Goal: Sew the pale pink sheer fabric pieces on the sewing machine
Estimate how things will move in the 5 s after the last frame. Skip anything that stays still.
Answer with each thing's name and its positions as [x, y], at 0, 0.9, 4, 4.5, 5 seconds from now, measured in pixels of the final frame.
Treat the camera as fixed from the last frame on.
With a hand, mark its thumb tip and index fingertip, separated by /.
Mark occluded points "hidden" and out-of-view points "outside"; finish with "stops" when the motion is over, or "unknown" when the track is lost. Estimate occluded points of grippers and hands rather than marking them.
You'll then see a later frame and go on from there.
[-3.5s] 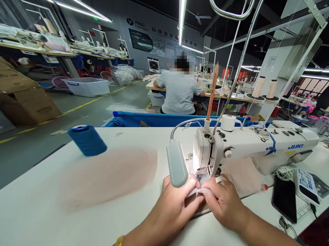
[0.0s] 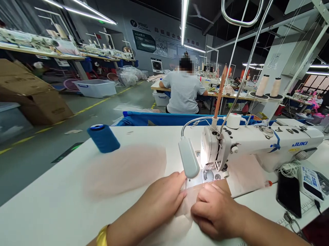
pale pink sheer fabric piece: [190, 203] [201, 195] [199, 194] [200, 195] [205, 195]
left hand: [181, 190]/[185, 188] [201, 195]/[189, 200] [204, 195]/[199, 197] [204, 193]/[196, 204] [200, 190]/[203, 199]
right hand: [198, 216]/[200, 218] [210, 194]/[201, 197] [210, 196]/[212, 199] [211, 196]/[213, 197] [212, 189]/[209, 192]

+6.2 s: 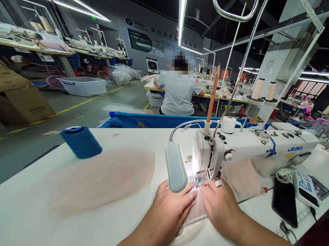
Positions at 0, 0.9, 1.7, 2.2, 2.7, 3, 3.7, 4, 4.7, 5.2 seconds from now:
pale pink sheer fabric piece: [198, 204] [195, 196] [199, 205] [198, 205] [197, 199] [197, 197] [202, 201] [201, 202] [199, 203] [200, 199]
left hand: [188, 196]/[197, 198] [191, 199]/[195, 201] [191, 211]/[194, 222] unknown
right hand: [208, 194]/[198, 193] [205, 191]/[201, 197] [206, 212]/[209, 222] [207, 205]/[204, 212] [210, 200]/[201, 205] [209, 197]/[199, 197] [219, 185]/[212, 186] [212, 201]/[206, 206] [209, 206]/[202, 210] [211, 201]/[202, 201]

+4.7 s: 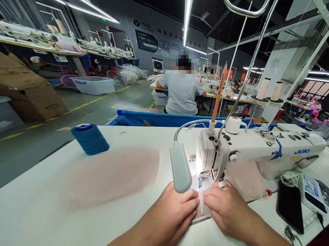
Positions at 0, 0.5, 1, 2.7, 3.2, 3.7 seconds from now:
pale pink sheer fabric piece: [202, 203] [203, 199] [201, 201] [192, 207] hidden hidden
pale pink sheer fabric piece: hidden hidden hidden [106, 174] [119, 241] [112, 206]
left hand: [192, 208]/[195, 218] [191, 202]/[199, 206] [189, 200]/[198, 206] [120, 140]/[110, 150] [145, 216]/[163, 214] [89, 173]/[102, 179]
right hand: [212, 206]/[204, 210] [214, 201]/[204, 201] [211, 205]/[203, 210] [212, 202]/[195, 205] outside/[135, 188] [125, 189]/[149, 187]

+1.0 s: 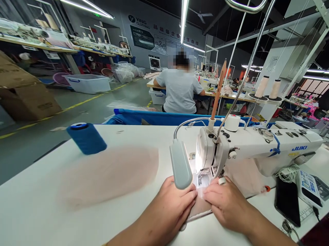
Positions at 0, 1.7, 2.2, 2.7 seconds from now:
pale pink sheer fabric piece: [200, 197] [191, 203] hidden hidden
pale pink sheer fabric piece: hidden [104, 173] [120, 237] [111, 204]
left hand: [189, 197]/[198, 203] [118, 139]/[107, 149] [146, 212]/[164, 210] [87, 172]/[100, 178]
right hand: [211, 202]/[203, 206] [211, 199]/[195, 202] outside/[134, 186] [125, 187]/[149, 185]

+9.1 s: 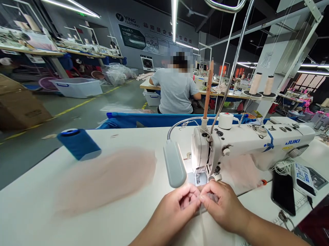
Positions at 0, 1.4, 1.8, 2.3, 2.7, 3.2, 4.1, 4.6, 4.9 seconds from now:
pale pink sheer fabric piece: [198, 204] [203, 199] [204, 198] [204, 193] [207, 187] [202, 199] [203, 198] [200, 186] [201, 199]
left hand: [202, 197]/[196, 207] [195, 195]/[200, 193] [195, 203]/[199, 194] unknown
right hand: [202, 199]/[203, 203] [209, 187]/[201, 186] [209, 186]/[202, 184] [209, 189]/[206, 195] [210, 180]/[206, 187] [207, 213]/[211, 215] [196, 219]/[200, 197] [209, 184]/[208, 194] [199, 222]/[209, 214]

